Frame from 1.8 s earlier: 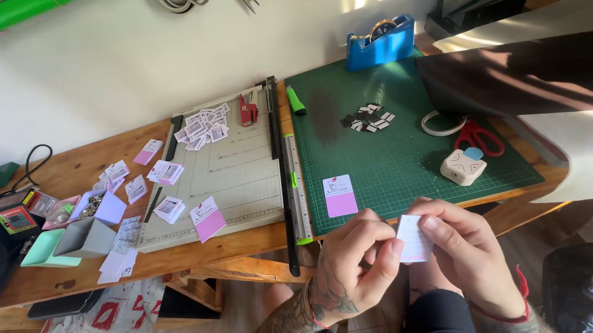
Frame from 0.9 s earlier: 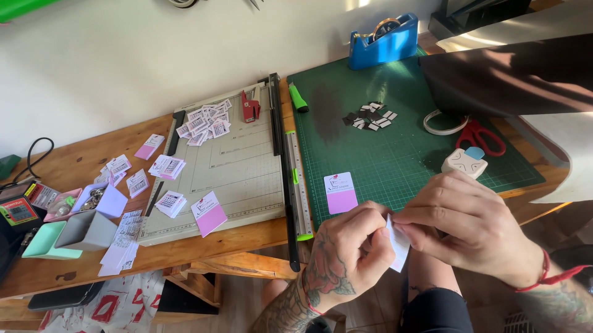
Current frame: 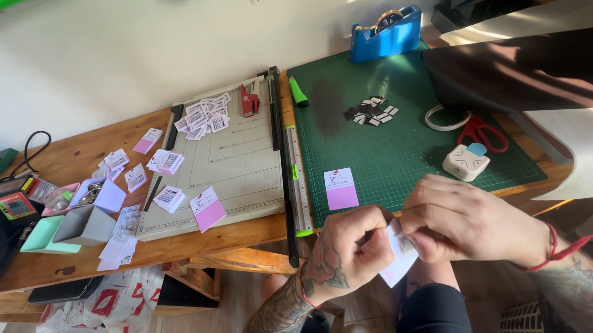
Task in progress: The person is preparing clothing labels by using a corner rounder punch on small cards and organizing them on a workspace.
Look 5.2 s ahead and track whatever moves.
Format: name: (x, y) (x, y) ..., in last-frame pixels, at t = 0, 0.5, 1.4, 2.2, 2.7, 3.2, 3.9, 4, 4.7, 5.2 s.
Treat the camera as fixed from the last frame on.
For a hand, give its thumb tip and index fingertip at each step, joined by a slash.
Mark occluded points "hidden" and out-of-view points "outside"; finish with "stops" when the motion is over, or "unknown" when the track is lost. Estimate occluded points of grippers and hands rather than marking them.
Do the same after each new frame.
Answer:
mini calendar pad: (398, 255) (400, 254) (405, 237) (412, 170) (430, 257) (405, 240) (413, 199) (405, 198) (361, 208) (362, 215)
pink and white card: (340, 189) (340, 189) (340, 189) (340, 189) (340, 189) (340, 189) (340, 196) (338, 196) (328, 192) (328, 192)
left hand: (383, 234)/(375, 244) (385, 227)/(379, 240) (388, 212)/(390, 222) (391, 164)/(396, 170) (409, 244)/(407, 256) (389, 236)/(393, 239) (358, 214)/(343, 202) (359, 211)/(341, 193) (360, 213)/(358, 221) (359, 225)/(362, 221)
right hand: (418, 245)/(409, 231) (412, 238)/(400, 224) (426, 236)/(421, 224) unknown

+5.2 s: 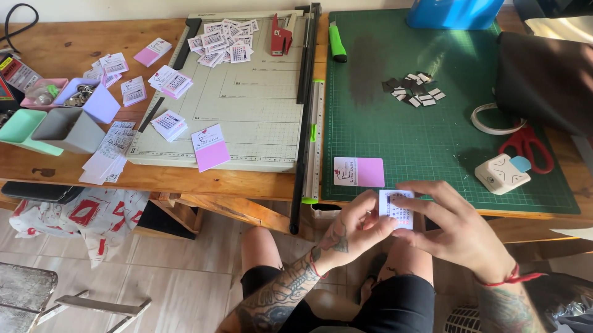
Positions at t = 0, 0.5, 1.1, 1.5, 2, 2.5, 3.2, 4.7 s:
mini calendar pad: (397, 209) (411, 170) (369, 171) stops
left hand: (393, 220)/(395, 215) (354, 175)/(358, 174) (344, 178)/(345, 177) (351, 177)/(347, 177) (353, 178)/(345, 180) (353, 180)/(344, 183) (353, 181)/(349, 179) (339, 189)/(358, 176)
right hand: (399, 236)/(397, 203) (409, 195)/(410, 168) (371, 190)/(369, 169) stops

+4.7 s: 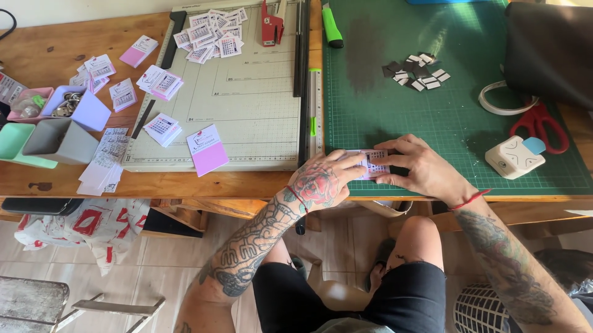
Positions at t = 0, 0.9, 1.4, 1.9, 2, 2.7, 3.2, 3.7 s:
right hand: (375, 183)/(373, 164) (387, 185)/(380, 159) (400, 180)/(385, 174) stops

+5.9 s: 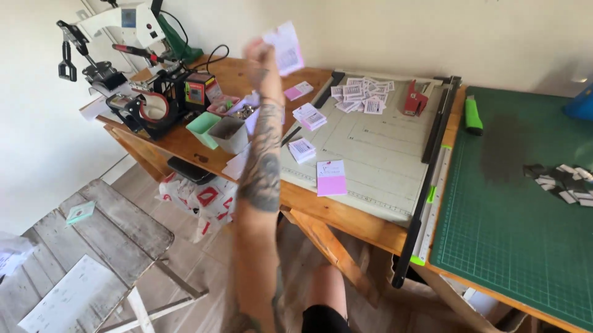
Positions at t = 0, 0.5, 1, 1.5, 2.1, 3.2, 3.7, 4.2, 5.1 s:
mini calendar pad: (287, 57) (317, 122) stops
pink and white card: (284, 49) (317, 119) stops
pink and white card: (331, 178) (332, 177) (339, 174) (335, 184) (478, 184) (532, 246) (535, 254) (533, 255) (543, 255)
left hand: (274, 51)/(266, 44) (340, 196)/(341, 173) (337, 194)/(360, 186) (341, 190)/(354, 178) (482, 200)/(494, 191) (528, 268)/(532, 258) (533, 273)/(537, 263) (533, 277)/(538, 270) (569, 260)/(571, 266)

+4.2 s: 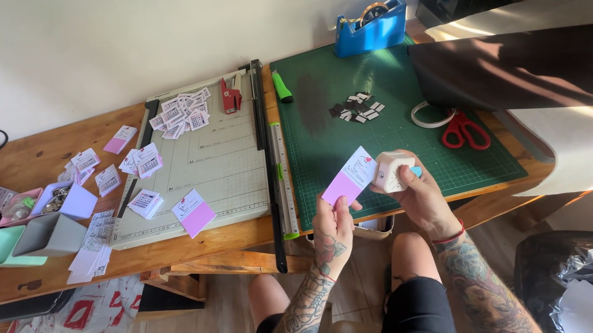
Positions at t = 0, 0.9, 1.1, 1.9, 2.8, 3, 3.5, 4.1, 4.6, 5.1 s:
pink and white card: (349, 178) (352, 175) (352, 173) (350, 168) (344, 154) (343, 155) (345, 156) (345, 157) (334, 162) (353, 175)
white corner rounder punch: (395, 171) (396, 171) (395, 169) (393, 166) (396, 161) (389, 167) (385, 169) (384, 169) (402, 153) (397, 161)
left hand: (343, 201)/(345, 192) (351, 176)/(357, 178) (352, 176)/(357, 178) (352, 173)/(355, 171) (331, 151)/(334, 149) (330, 154)/(335, 155) (346, 158)/(349, 161) (349, 159)/(350, 160) (336, 158)/(330, 149) (355, 171)/(346, 151)
right hand: (404, 166)/(390, 153) (416, 163)/(392, 148) (414, 160)/(389, 152) (415, 155)/(390, 158) (425, 147)/(394, 152) (416, 154)/(385, 158) (409, 159)/(379, 160) (410, 157)/(381, 162) (430, 143)/(402, 147) (423, 146)/(392, 152)

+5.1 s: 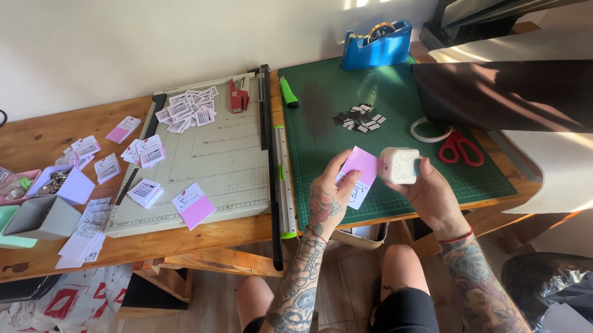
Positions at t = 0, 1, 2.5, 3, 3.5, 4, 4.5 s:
pink and white card: (357, 177) (364, 192) (350, 168) (356, 164) (359, 163) (362, 162) (340, 156)
white corner rounder punch: (400, 166) (418, 174) (398, 175) (393, 176) (394, 175) (396, 175) (439, 165)
left hand: (360, 173)/(352, 154) (364, 186)/(365, 171) (353, 165)/(353, 167) (367, 170)/(364, 179) (369, 163)/(370, 176) (374, 163)/(372, 178) (348, 162)/(359, 158)
right hand: (425, 153)/(396, 158) (436, 163)/(407, 158) (423, 166)/(394, 168) (415, 168)/(391, 166) (415, 168)/(390, 167) (417, 168)/(393, 171) (457, 164)/(441, 154)

